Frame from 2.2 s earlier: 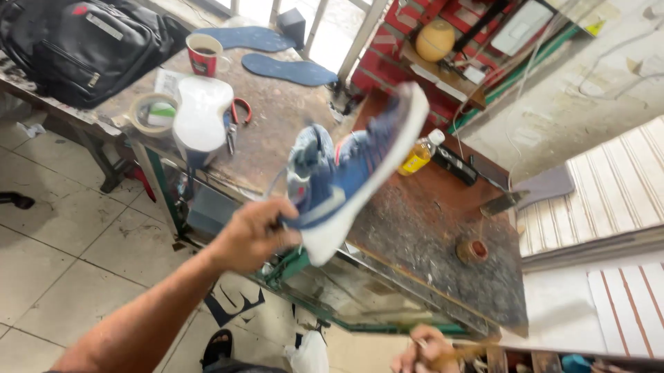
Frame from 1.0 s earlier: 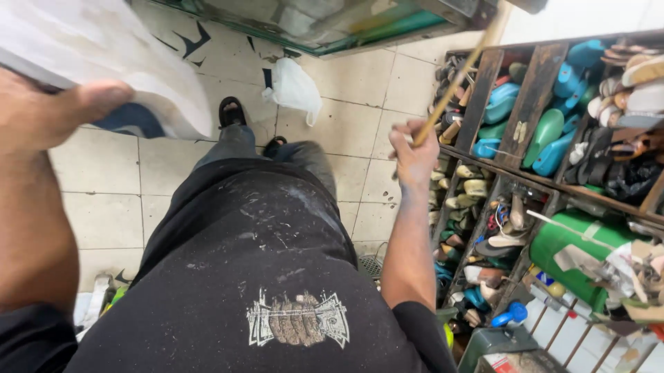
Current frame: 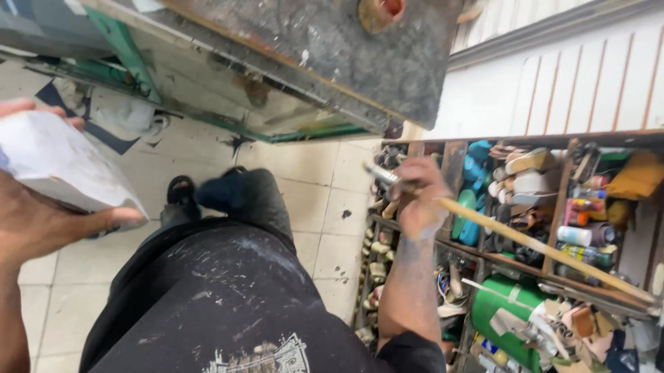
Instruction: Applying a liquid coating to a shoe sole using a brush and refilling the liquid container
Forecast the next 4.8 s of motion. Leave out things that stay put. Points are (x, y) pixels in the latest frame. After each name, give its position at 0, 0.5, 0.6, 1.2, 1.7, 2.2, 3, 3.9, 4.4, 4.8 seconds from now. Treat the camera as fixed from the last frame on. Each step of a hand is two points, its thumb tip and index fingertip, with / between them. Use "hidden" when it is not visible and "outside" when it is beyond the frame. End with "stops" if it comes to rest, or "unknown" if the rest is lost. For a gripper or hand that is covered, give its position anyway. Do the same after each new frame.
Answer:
blue sneaker with white sole: (67, 166) (306, 102) (326, 91) (309, 80) (318, 98) (313, 108) stops
long wooden-handled brush: (508, 233) (574, 18) outside outside outside outside outside outside outside outside
left hand: (129, 216)/(42, 101) (330, 139)/(293, 54) (350, 123)/(315, 45) (357, 95)/(331, 34) (361, 97)/(339, 43) (353, 103)/(335, 48) (368, 93)/(336, 47) stops
right hand: (435, 190)/(398, 176) (448, 15)/(457, 12) outside outside outside (408, 51)/(418, 35) (403, 51)/(413, 47) (395, 38)/(408, 32) (395, 40)/(409, 31) (402, 51)/(415, 47)

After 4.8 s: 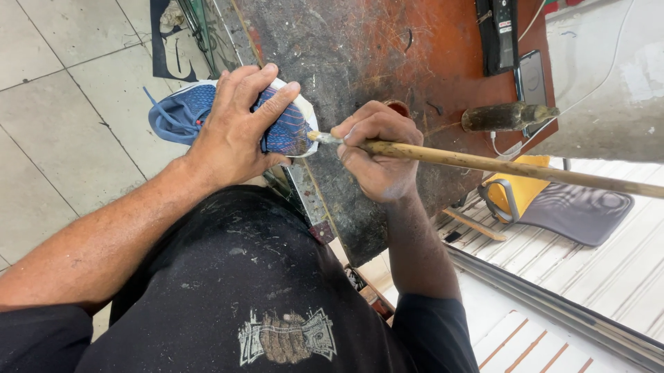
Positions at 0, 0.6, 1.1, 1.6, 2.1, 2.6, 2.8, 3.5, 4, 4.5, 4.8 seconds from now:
blue sneaker with white sole: (233, 116) (231, 117) (233, 116) (232, 118) (274, 169) (278, 171) (280, 174) (259, 169) (263, 166) (260, 168) (258, 169)
long wooden-handled brush: (488, 164) (484, 190) (487, 190) (574, 178) (548, 144) (471, 212) (456, 190) (468, 181) (475, 233) (477, 185) (476, 179)
left hand: (299, 162)/(293, 88) (296, 162)/(292, 88) (290, 166)/(292, 87) (284, 167)/(292, 86) (293, 197)/(277, 122) (305, 196)/(285, 140) (305, 197)/(286, 140) (305, 199)/(285, 138) (300, 201)/(287, 137) stops
right hand: (339, 141)/(349, 145) (333, 142)/(344, 148) (339, 161)/(343, 166) (429, 132)/(437, 135) (427, 125)/(443, 117) (377, 200)/(380, 196) (339, 182)/(351, 177) (331, 191)/(338, 190) (337, 207)/(343, 206) (339, 172)/(347, 170) (335, 172)/(344, 170)

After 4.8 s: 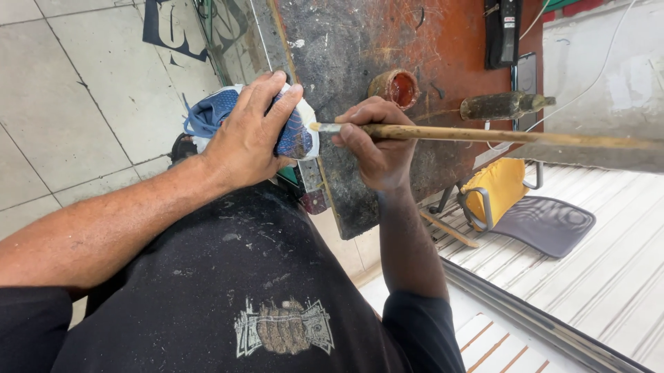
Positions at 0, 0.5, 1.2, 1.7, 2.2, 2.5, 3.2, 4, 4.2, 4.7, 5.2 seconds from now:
blue sneaker with white sole: (259, 120) (250, 122) (248, 120) (186, 130) (169, 123) (169, 121) (176, 117) (254, 125) (236, 132) (237, 126) (236, 136)
long wooden-handled brush: (486, 136) (487, 165) (497, 161) (402, 252) (415, 257) (413, 253) (409, 220) (566, 169) (556, 116) (562, 154) (498, 185)
left hand: (297, 164)/(298, 87) (295, 166)/(301, 86) (279, 169)/(293, 80) (262, 148)/(271, 74) (262, 124)/(275, 71) (271, 120)/(275, 72) (275, 129)/(277, 68) (252, 181)/(281, 70) (227, 174)/(280, 74) (218, 125)/(276, 75) (226, 136)/(294, 67)
right hand: (345, 122)/(354, 120) (331, 135)/(344, 139) (368, 149)/(378, 146) (310, 153)/(323, 158) (310, 146)/(321, 154) (314, 148)/(326, 153) (316, 141)/(328, 146) (443, 120)/(440, 121) (424, 99)/(421, 95) (460, 112)/(459, 108) (326, 137)/(355, 133)

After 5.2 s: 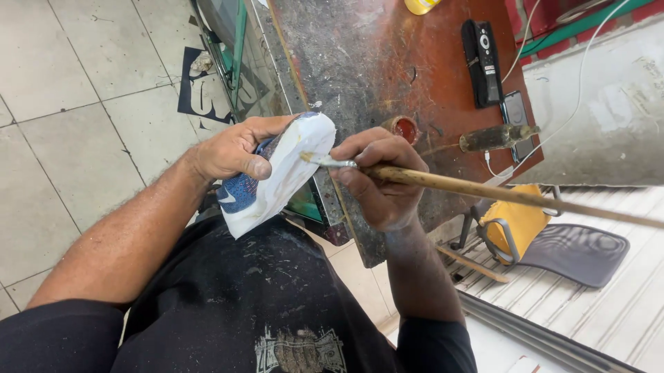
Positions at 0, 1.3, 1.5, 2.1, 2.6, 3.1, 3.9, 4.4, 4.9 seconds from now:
blue sneaker with white sole: (275, 176) (260, 179) (265, 169) (235, 152) (224, 151) (222, 140) (221, 178) (277, 226) (288, 239)
long wooden-handled brush: (482, 191) (465, 185) (463, 168) (466, 147) (451, 143) (445, 145) (502, 143) (524, 164) (478, 208)
left hand: (269, 175)/(316, 121) (234, 203)/(297, 123) (254, 217)/(293, 127) (261, 207)/(287, 137) (250, 198)/(284, 139) (248, 189)/(280, 127) (213, 112)/(229, 125) (300, 153)/(316, 174) (312, 165)/(330, 183)
right hand: (346, 168)/(368, 163) (340, 169)/(357, 171) (351, 166)/(371, 162) (347, 156)/(362, 155) (331, 159)/(344, 159) (327, 144)/(340, 149) (425, 134)/(426, 131) (448, 137)/(446, 138) (386, 200)/(403, 194)

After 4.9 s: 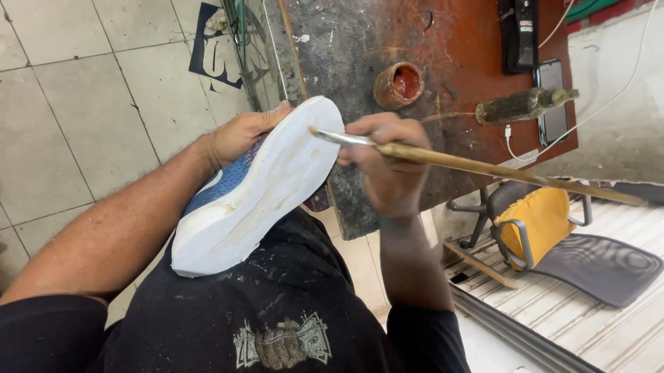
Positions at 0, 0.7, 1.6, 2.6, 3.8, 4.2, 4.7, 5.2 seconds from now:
blue sneaker with white sole: (254, 192) (255, 194) (257, 193) (252, 194) (262, 180) stops
long wooden-handled brush: (477, 166) (475, 176) (484, 124) (481, 151) (517, 109) (508, 106) (506, 104) (511, 113)
left hand: (290, 108)/(310, 133) (288, 113)/(305, 137) (293, 114)/(307, 129) (287, 125)/(301, 136) (277, 125)/(294, 157) (269, 127)/(286, 156) (264, 132)/(287, 156) (261, 135)/(284, 161)
right hand: (363, 147)/(384, 142) (336, 133)/(349, 143) (354, 112)/(371, 115) (323, 139)/(343, 139) (435, 110)/(443, 105) (370, 116)/(385, 113) (371, 106)/(388, 104) (351, 119)/(365, 121)

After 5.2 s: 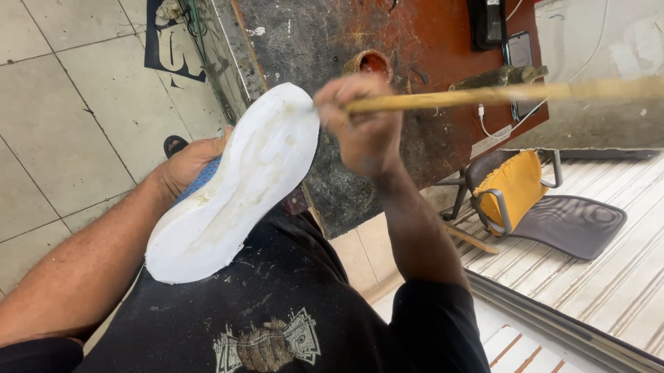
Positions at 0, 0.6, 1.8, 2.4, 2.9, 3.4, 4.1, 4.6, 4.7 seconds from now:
blue sneaker with white sole: (232, 186) (233, 185) (220, 172) (184, 176) (228, 189) (238, 198) (233, 190) (235, 195) (236, 189)
long wooden-handled brush: (488, 95) (482, 126) (477, 133) (529, 23) (504, 90) (435, 133) (417, 91) (419, 140) (412, 117)
left hand: (228, 133)/(256, 159) (231, 129)/(257, 156) (232, 117)/(257, 151) (205, 108)/(235, 153) (239, 122)/(264, 158) (244, 134)/(268, 156) (238, 134)/(264, 154) stops
right hand: (322, 112)/(337, 113) (338, 129)/(355, 142) (309, 134)/(328, 139) (377, 47)/(387, 48) (441, 66)/(433, 77) (294, 149)/(316, 142) (281, 147)/(295, 138) (279, 162)/(296, 157) (280, 153)/(297, 152)

